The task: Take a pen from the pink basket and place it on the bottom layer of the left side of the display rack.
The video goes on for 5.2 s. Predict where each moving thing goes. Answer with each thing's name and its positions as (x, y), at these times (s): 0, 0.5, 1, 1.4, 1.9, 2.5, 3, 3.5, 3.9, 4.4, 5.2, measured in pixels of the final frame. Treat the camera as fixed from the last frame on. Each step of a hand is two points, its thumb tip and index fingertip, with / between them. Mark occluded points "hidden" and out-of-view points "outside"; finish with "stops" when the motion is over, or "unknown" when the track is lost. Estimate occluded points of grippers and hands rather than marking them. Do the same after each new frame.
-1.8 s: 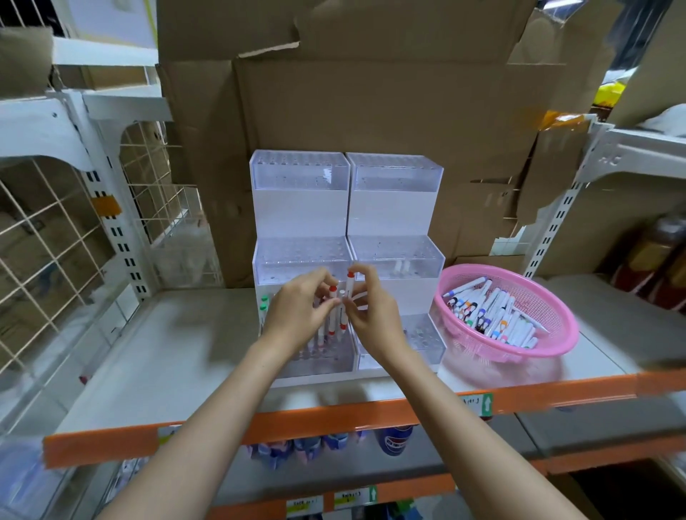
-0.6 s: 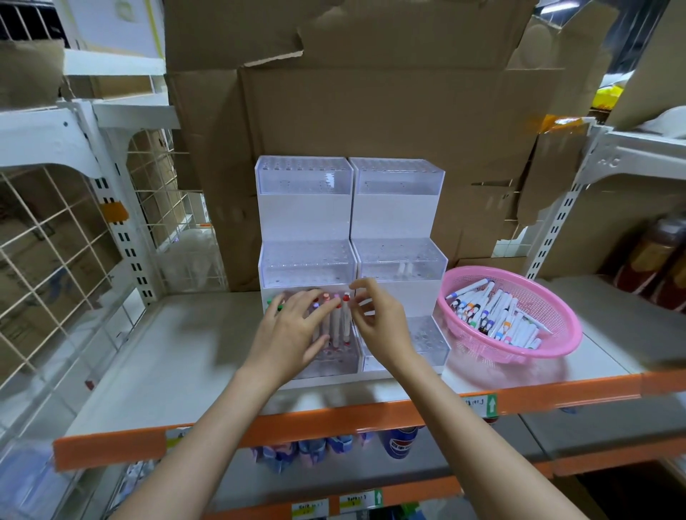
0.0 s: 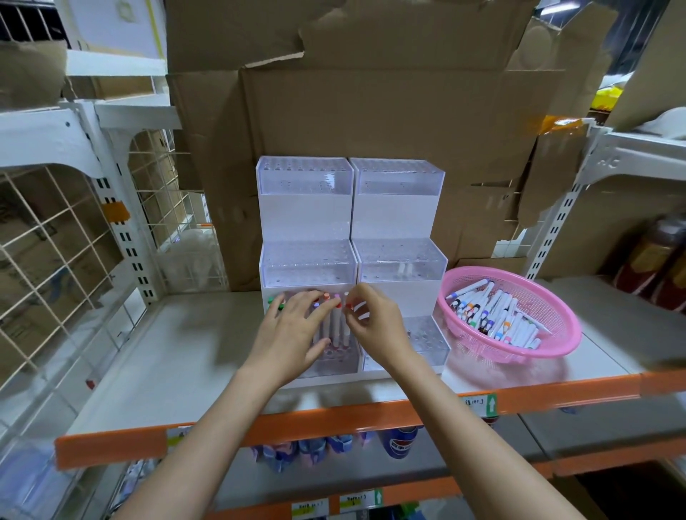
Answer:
white marker with black cap: hidden hidden hidden hidden hidden hidden (497, 306) (491, 295) (465, 271) (328, 289) (267, 316)
white marker with orange cap: hidden hidden hidden hidden hidden hidden (510, 303) (506, 291) (472, 270) (353, 284) (286, 311)
left hand: (325, 343)/(332, 299) (326, 341)/(332, 299) (420, 318)/(412, 296) (510, 323)/(495, 318) (489, 307)/(483, 302) (491, 312)/(487, 300) (493, 314)/(496, 311) (496, 308)/(494, 274) (470, 268)/(475, 234) (333, 287)/(337, 253) (272, 303)/(268, 290)
right hand: (348, 310)/(348, 306) (343, 311)/(352, 304) (427, 303)/(433, 285) (517, 322)/(518, 307) (509, 310)/(512, 305) (507, 312)/(511, 310) (512, 312)/(524, 314) (511, 294)/(509, 278) (471, 272)/(475, 243) (350, 285)/(355, 255) (279, 302)/(283, 282)

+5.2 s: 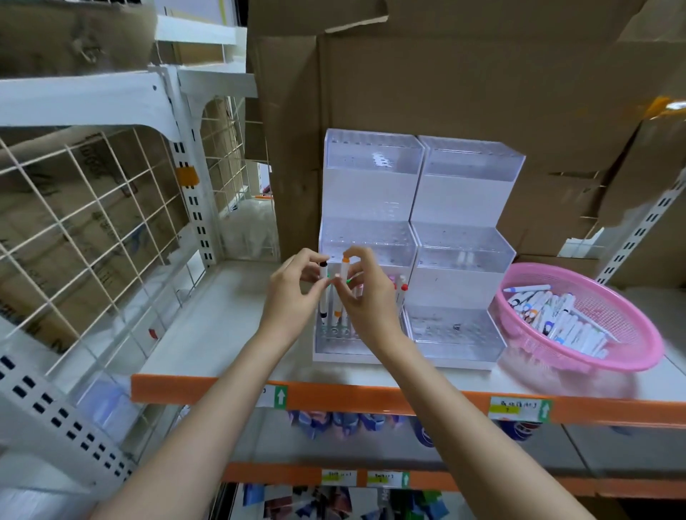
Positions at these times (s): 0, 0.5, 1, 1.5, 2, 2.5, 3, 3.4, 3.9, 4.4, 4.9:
white marker with black cap: (324, 289) (324, 305) (324, 314) (323, 313) (323, 313) (323, 313) (323, 313) (323, 313) (323, 313) hidden hidden
white marker with orange cap: (342, 287) (345, 289) (345, 291) (339, 299) (335, 308) (333, 317) (334, 313) (334, 313) (334, 313) hidden hidden
left hand: (330, 278)/(327, 264) (332, 279)/(328, 279) (325, 302)/(325, 294) (315, 324)/(328, 279) (326, 321)/(329, 272) (325, 321)/(333, 269) (332, 317)/(336, 272) (431, 317)/(425, 284) (581, 342)/(572, 328) (564, 321)/(549, 311) (566, 319)/(552, 307)
right hand: (336, 278)/(343, 258) (342, 278)/(347, 259) (344, 279)/(348, 259) (340, 285)/(340, 269) (332, 288)/(339, 280) (335, 291)/(341, 291) (346, 292)/(355, 280) (438, 297)/(439, 277) (589, 330)/(586, 322) (582, 329)/(580, 326) (567, 323)/(594, 323)

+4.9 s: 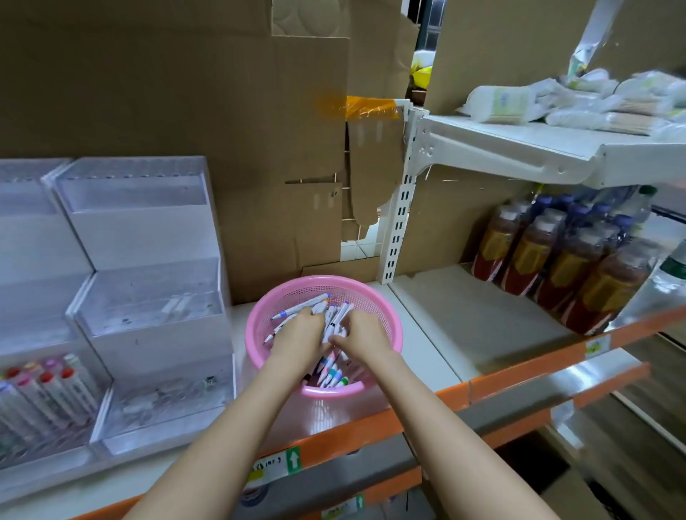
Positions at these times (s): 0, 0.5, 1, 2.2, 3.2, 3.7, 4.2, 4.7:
white marker with black cap: hidden (326, 331) (309, 311) outside outside outside outside outside
white marker with pink cap: hidden (344, 326) (327, 308) outside outside outside outside outside
left hand: (328, 335)/(318, 324) (324, 343)/(319, 337) (311, 307)/(312, 276) outside outside outside outside outside
right hand: (333, 337)/(348, 335) (346, 337)/(342, 315) (329, 326)/(321, 279) outside outside outside outside outside

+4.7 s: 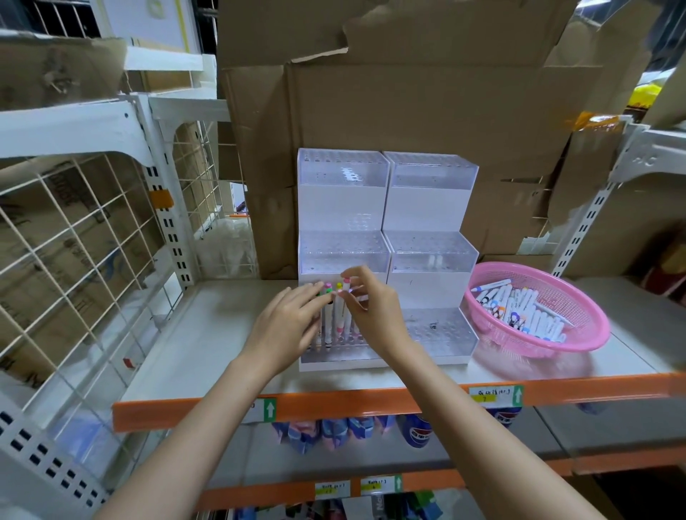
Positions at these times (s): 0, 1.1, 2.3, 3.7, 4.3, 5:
white marker with pink cap: (346, 311) (338, 326) (333, 323) (333, 323) (333, 323) hidden
white marker with green cap: hidden hidden hidden (513, 293) (508, 269) (369, 282)
white marker with blue-violet cap: hidden hidden hidden (538, 295) (515, 271) (393, 283)
left hand: (312, 324)/(328, 294) (322, 330)/(332, 288) (507, 328)/(503, 312) (520, 290)/(518, 268) (514, 266)/(517, 239) (377, 274)/(371, 249)
right hand: (343, 289)/(343, 279) (338, 299)/(342, 296) (510, 314)/(513, 298) (538, 296)/(535, 271) (511, 268)/(512, 240) (391, 278)/(393, 249)

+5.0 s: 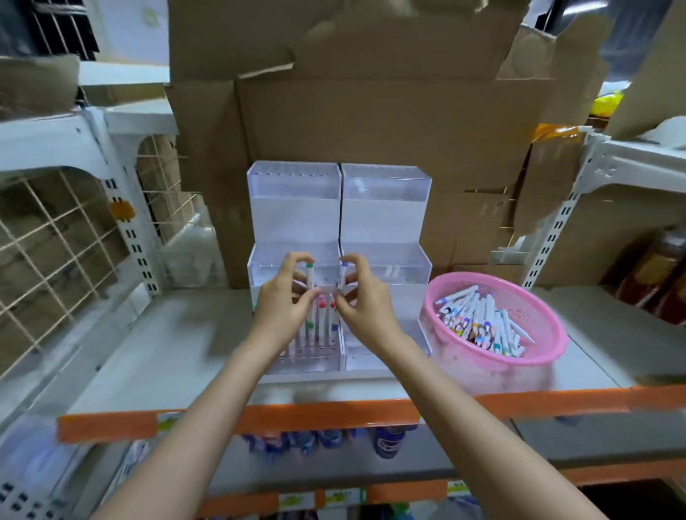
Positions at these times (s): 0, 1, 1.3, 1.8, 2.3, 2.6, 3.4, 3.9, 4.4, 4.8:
white marker with green cap: (310, 296) (294, 311) (299, 317) (298, 320) (299, 322) (299, 330) (300, 335) stops
white marker with blue-violet cap: (339, 296) (321, 305) (323, 304) (322, 305) (322, 306) (321, 306) (323, 307) (314, 315) (310, 333) (308, 334)
left hand: (320, 288)/(313, 263) (305, 300)/(292, 287) (308, 307)/(294, 295) (305, 308)/(292, 296) (306, 312)/(294, 300) (303, 321)/(296, 308) (300, 324)/(298, 317) (284, 329)/(300, 306) (284, 335)/(300, 307) (291, 347)/(301, 307)
right hand: (337, 291)/(339, 262) (318, 294)/(325, 275) (318, 295)/(323, 274) (316, 294)/(323, 276) (317, 295)/(323, 276) (315, 293)/(323, 276) (317, 295)/(324, 278) (306, 298)/(314, 287) (310, 314)/(308, 311) (315, 315)/(310, 311)

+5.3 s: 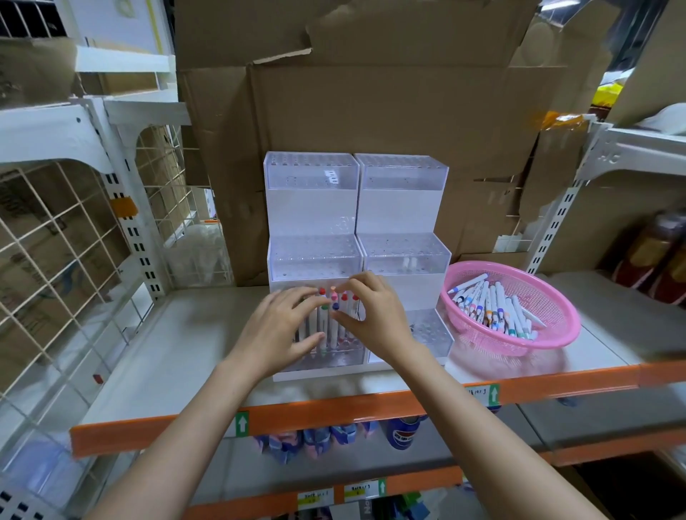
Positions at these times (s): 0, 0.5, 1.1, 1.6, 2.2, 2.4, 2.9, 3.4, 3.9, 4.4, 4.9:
white marker with purple cap: hidden hidden hidden hidden (493, 308) (495, 308) (502, 288) (477, 270) (366, 270) (344, 295) (343, 306)
white marker with gray cap: hidden hidden hidden hidden (512, 301) (515, 300) (515, 291) (487, 270) (392, 270) (364, 286) (362, 292)
left hand: (324, 333)/(327, 298) (423, 330)/(425, 303) (504, 311)/(497, 309) (497, 306)/(496, 310) (505, 317)/(491, 307) (504, 320)/(492, 318) (506, 293)/(502, 269) (481, 262)/(478, 243) (374, 255)/(368, 243) (351, 278)/(341, 270) (352, 290)/(342, 281)
right hand: (331, 311)/(338, 292) (419, 320)/(427, 286) (531, 320)/(524, 316) (524, 308)/(514, 302) (513, 311)/(510, 301) (515, 313)/(515, 306) (517, 300)/(512, 272) (484, 276)/(487, 240) (394, 276)/(394, 237) (359, 291)/(363, 256) (358, 296)/(361, 263)

